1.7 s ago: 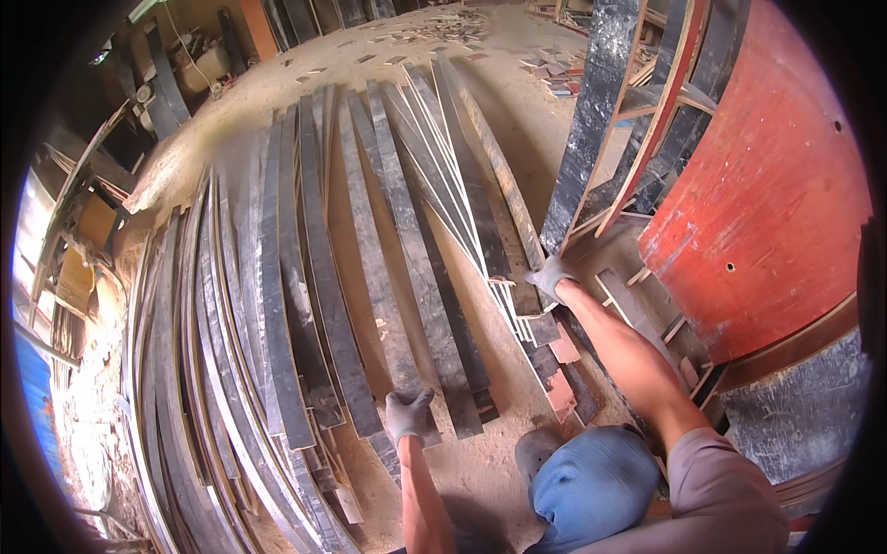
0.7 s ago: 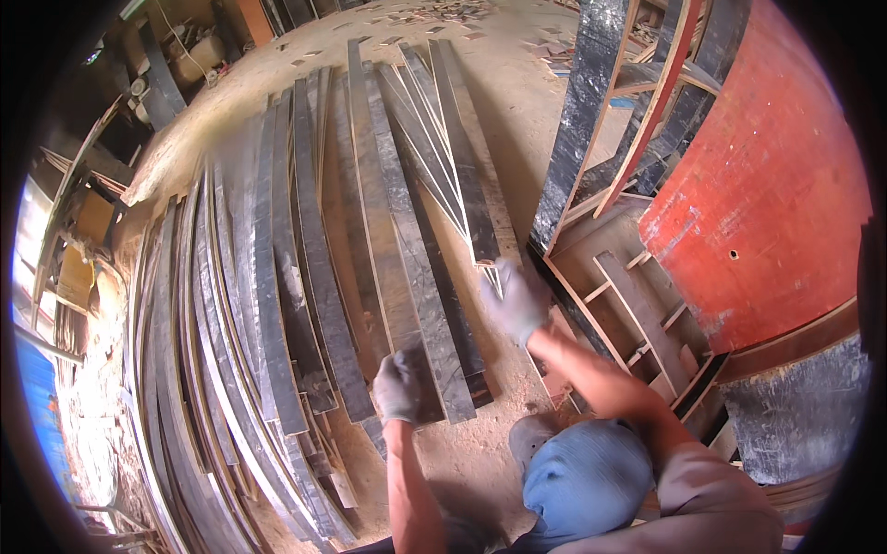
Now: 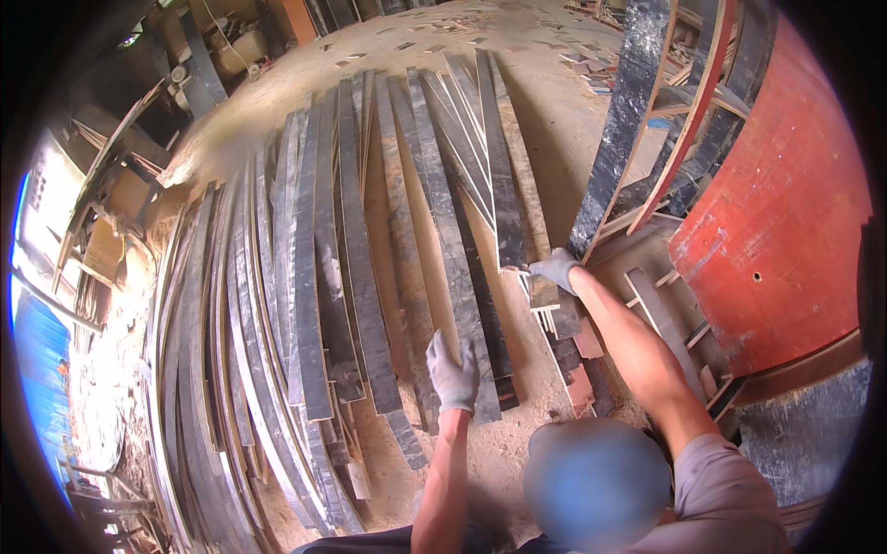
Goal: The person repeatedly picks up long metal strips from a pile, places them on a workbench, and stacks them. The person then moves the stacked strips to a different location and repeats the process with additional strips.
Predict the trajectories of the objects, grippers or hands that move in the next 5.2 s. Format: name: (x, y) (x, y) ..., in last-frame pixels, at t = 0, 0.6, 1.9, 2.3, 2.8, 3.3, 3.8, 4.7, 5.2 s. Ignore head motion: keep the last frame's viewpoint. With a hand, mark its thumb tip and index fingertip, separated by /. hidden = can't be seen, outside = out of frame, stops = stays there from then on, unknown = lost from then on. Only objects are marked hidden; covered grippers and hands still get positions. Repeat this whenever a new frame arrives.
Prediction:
rust-stained long strip: (524, 173) (504, 232) (401, 256) stops
dark brown strip with pale edge: hidden hidden (477, 217) (453, 233) (452, 229) (452, 225) (462, 228) stops
bundle of dark pale-edged strips: hidden hidden (501, 202) (504, 198) (507, 196) (495, 194) (518, 194) (511, 207) (483, 201)
left hand: (460, 346)/(432, 334) (535, 342)/(512, 336) (487, 335)/(480, 326) (489, 369)/(484, 362) (500, 374)/(486, 366) (514, 373)/(499, 364) (530, 330)/(524, 322) (505, 313)/(510, 314) (535, 378)/(520, 363)
right hand: (519, 273)/(537, 265) (507, 410)/(515, 402) (501, 363)/(520, 339) (535, 316)/(563, 281) (550, 309)/(563, 293) (533, 334)/(546, 286) (550, 326)/(562, 297) (514, 311)/(537, 288) (491, 286)/(501, 290)

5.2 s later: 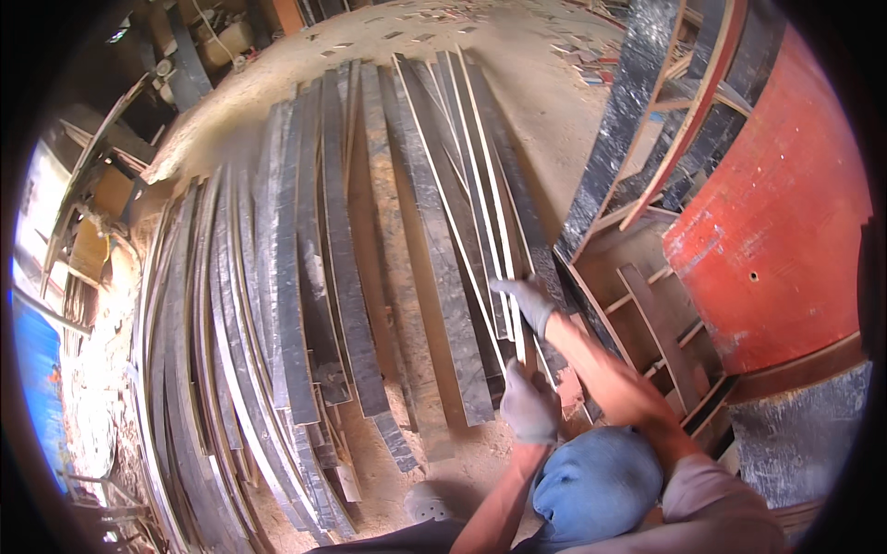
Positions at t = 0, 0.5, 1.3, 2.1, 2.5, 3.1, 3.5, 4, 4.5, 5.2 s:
mottled gray long strip: (492, 215) (448, 239) (398, 254) stops
dark gray long strip: hidden (508, 202) (508, 202) (472, 201) (454, 205) (431, 253) (431, 247) (422, 258) (430, 236) (430, 236)
bundle of dark pale-edged strips: (491, 187) (532, 193) (506, 183) (526, 183) (519, 188) (522, 195) (505, 196) (511, 202) (506, 187) (472, 204)
left hand: (539, 375)/(524, 360) (466, 403)/(479, 410) (490, 368)/(451, 353) (489, 320)/(487, 313) (438, 327)/(453, 318) (415, 365)/(428, 361) (450, 383)/(448, 381) (445, 381)/(411, 371) (517, 358)/(468, 346) (516, 301)/(532, 291)
right hand: (496, 278)/(507, 281) (445, 332)/(472, 304) (525, 306)/(548, 268) (557, 290)/(561, 282) (530, 293)/(546, 276) (536, 268)/(543, 268) (509, 307)/(550, 277) (540, 304)/(570, 274) (531, 304)/(548, 281) (508, 304)/(506, 312)

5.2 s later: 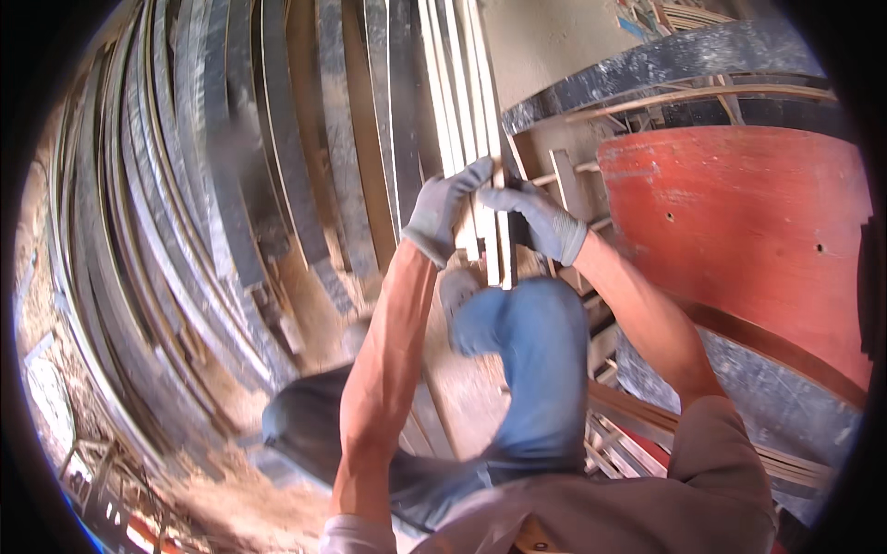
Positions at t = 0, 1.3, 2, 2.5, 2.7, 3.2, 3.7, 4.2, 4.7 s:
bundle of dark pale-edged strips: (463, 90) (590, 538) hidden hidden outside hidden hidden outside outside
left hand: (478, 180)/(491, 171) outside outside outside outside outside unknown
right hand: (484, 193)/(473, 192) (602, 403)/(543, 436) outside unknown

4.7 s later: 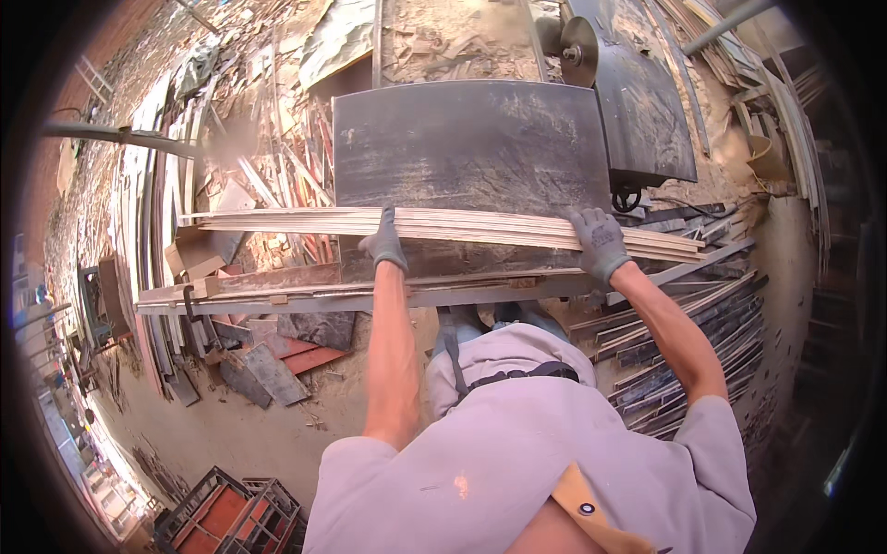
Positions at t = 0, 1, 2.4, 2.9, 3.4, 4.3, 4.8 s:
bundle of dark pale-edged strips: (457, 226) (591, 211) (586, 204) (579, 208) (576, 207) (576, 196) (565, 177)
black strip with white scuffs: hidden hidden hidden hidden (527, 205) (524, 220) (523, 230)
left hand: (378, 208)/(358, 230) (447, 239)/(455, 186) (458, 241)/(479, 191) (468, 246)/(476, 206) (467, 243)/(482, 196) (477, 241)/(488, 207) (477, 251)/(490, 206)
right hand: (582, 247)/(570, 213) (640, 226)/(639, 215) (638, 224)/(638, 213) (637, 233)/(636, 222) (632, 233)/(636, 221) (646, 226)/(643, 223) (656, 235)/(644, 235)

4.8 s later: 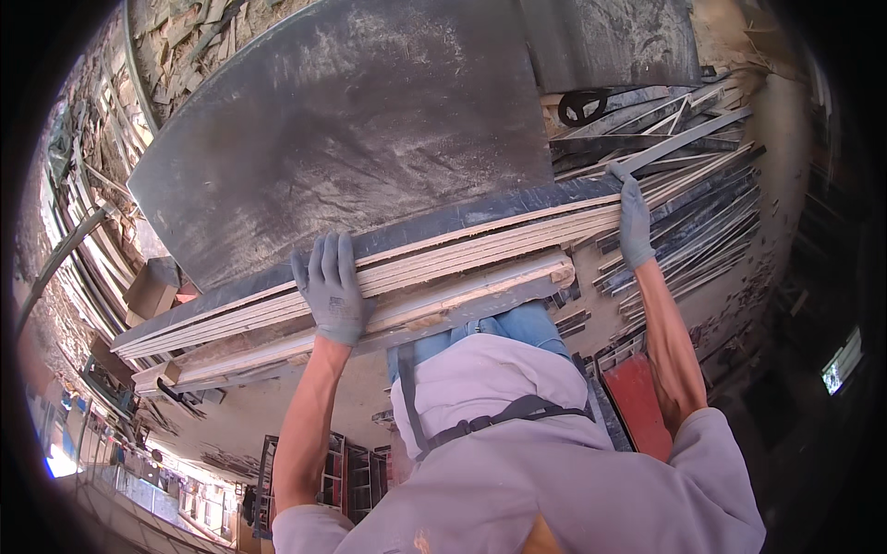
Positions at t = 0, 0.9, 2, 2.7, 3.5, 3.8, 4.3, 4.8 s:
bundle of dark pale-edged strips: (402, 259) (408, 231) stops
black strip with white scuffs: (409, 231) (442, 191) (548, 212) (542, 210) (535, 199) (530, 193) (375, 210) (356, 193)
left hand: (361, 274)/(345, 231) (372, 271)/(375, 238) (586, 223)/(569, 207) (580, 224)/(571, 202) (586, 225)/(548, 208) (590, 222)/(556, 205) (488, 244)/(448, 195) (510, 238)/(478, 187)
right hand: (630, 177)/(611, 164) (647, 111)/(648, 139) (766, 145)/(748, 165) (736, 122)/(729, 129) (728, 111)/(717, 124) (710, 113)/(708, 126) (726, 108)/(724, 117) (723, 116)/(712, 119)

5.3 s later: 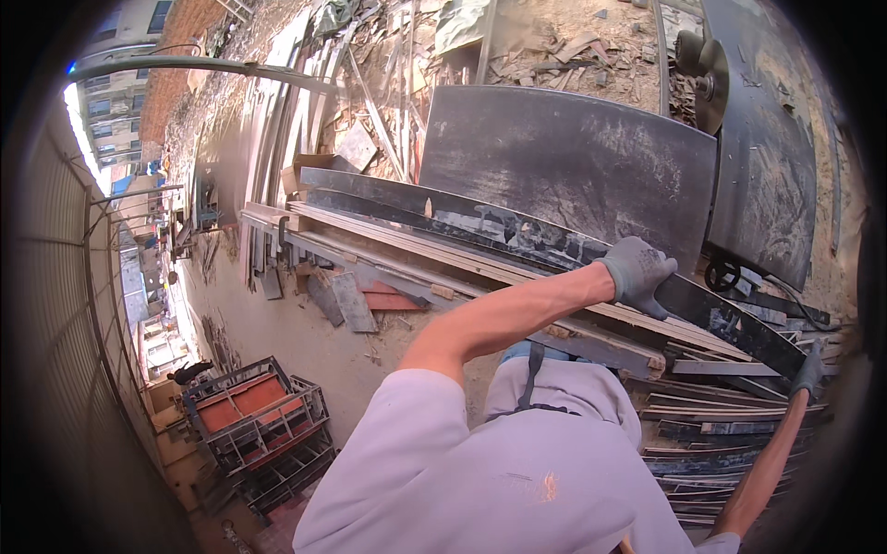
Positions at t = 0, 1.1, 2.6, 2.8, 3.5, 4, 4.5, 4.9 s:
black strip with white scuffs: (554, 245) (637, 335) (615, 137) (613, 133) (621, 126) (625, 120) (628, 106) (629, 102)
left hand: (656, 318)/(654, 275) (650, 371)/(665, 332) (524, 136)/(533, 101) (527, 131)/(535, 96) (531, 121)/(539, 90) (531, 115)/(538, 84) (535, 102)/(540, 71) (538, 100)/(545, 67)
right hand: (821, 333)/(812, 345) (809, 370)/(799, 382) (628, 159)/(635, 119) (620, 150)/(638, 111) (624, 139)/(648, 116) (625, 133)/(652, 113) (628, 116)/(654, 99) (629, 120)/(652, 99)

